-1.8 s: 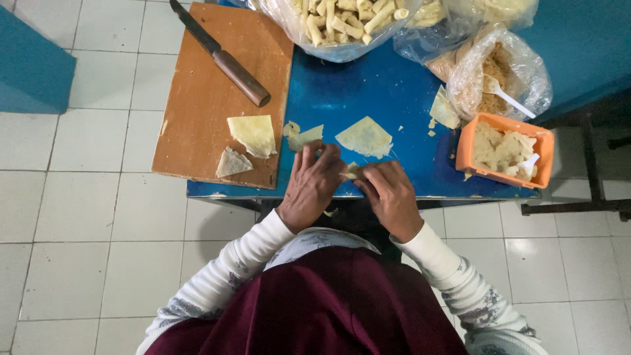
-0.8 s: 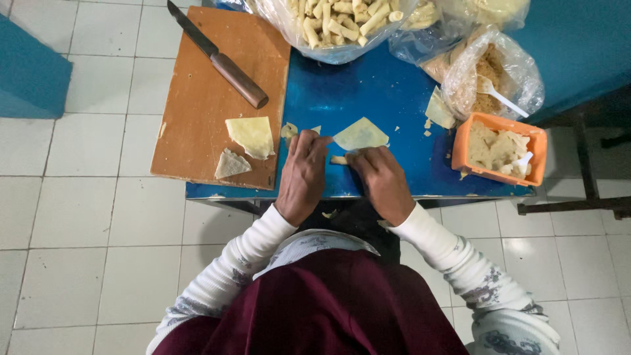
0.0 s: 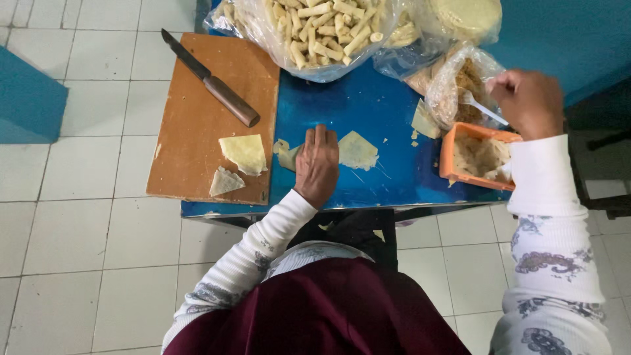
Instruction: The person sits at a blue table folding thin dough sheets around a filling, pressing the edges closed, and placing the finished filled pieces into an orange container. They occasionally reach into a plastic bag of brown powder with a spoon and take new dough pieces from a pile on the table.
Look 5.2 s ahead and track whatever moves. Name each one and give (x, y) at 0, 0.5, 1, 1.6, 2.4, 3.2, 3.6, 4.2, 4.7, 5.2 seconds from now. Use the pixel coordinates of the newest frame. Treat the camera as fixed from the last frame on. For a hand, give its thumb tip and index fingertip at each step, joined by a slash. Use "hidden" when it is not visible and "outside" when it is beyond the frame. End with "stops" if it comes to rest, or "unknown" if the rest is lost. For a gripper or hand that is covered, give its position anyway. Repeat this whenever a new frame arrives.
thin pale dough wrapper: (357, 152) (364, 159) (365, 153) (349, 177) (338, 179) (342, 180) (343, 180) (342, 179) (339, 175) (339, 172)
white plastic spoon: (479, 106) (469, 109) (479, 109) (479, 108) (354, 181) (484, 111) (475, 109) stops
left hand: (326, 149)/(328, 143) (366, 152)/(356, 139) (361, 162)/(358, 160) (332, 161)/(327, 165) (319, 176)/(313, 164) (327, 187)/(326, 164) (329, 190)/(329, 167) (329, 190)/(332, 172) (328, 189)/(333, 177) (330, 172)/(332, 169)
right hand: (478, 74)/(486, 77) (466, 106)/(474, 106) (485, 103)/(483, 108) (487, 113)/(485, 107) (367, 187)/(365, 182) (496, 119)/(495, 124) (393, 159)/(389, 156) (362, 181)/(361, 177) (346, 190)/(347, 180) (346, 174)/(346, 168)

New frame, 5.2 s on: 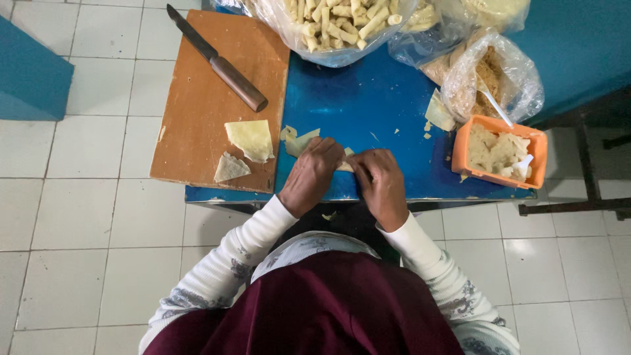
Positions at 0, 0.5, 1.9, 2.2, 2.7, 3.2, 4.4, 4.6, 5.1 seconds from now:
thin pale dough wrapper: (346, 163) (348, 164) (343, 143) (338, 141) (348, 118) (360, 153) (376, 165) (372, 163) (369, 167)
yellow wedge of dough sheets: (250, 139) (250, 139) (250, 139) (254, 139) (261, 136) (349, 179) (364, 183) (361, 183) (356, 188)
left hand: (337, 162)/(339, 159) (341, 171)/(338, 169) (250, 135)/(238, 117) (248, 134)/(237, 122) (252, 131)/(247, 125) (358, 162)/(358, 152) (372, 167)/(371, 162) (371, 167)/(369, 161) (365, 170)/(365, 162)
right hand: (353, 164)/(353, 158) (350, 178)/(351, 170) (370, 151)/(342, 117) (351, 148)/(337, 122) (353, 122)/(348, 100) (372, 159)/(379, 141) (411, 181)/(413, 165) (379, 178)/(382, 162) (371, 175)/(379, 159)

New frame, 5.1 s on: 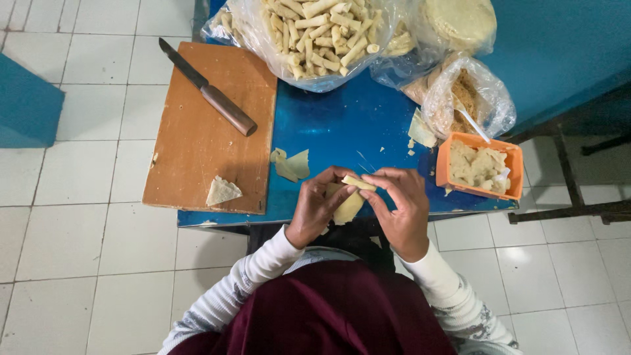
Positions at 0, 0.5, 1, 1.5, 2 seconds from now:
thin pale dough wrapper: (359, 183) (341, 127) hidden hidden hidden
yellow wedge of dough sheets: (346, 205) (328, 193) (324, 166) (338, 152) (344, 160)
left hand: (355, 187)/(355, 179) (329, 179)/(328, 166) (325, 166)/(315, 147) (336, 159)/(335, 155) (346, 166)/(340, 161)
right hand: (361, 192)/(367, 176) (352, 129)/(353, 121) (344, 90)/(344, 81) (347, 163)/(352, 154) (352, 168)/(351, 168)

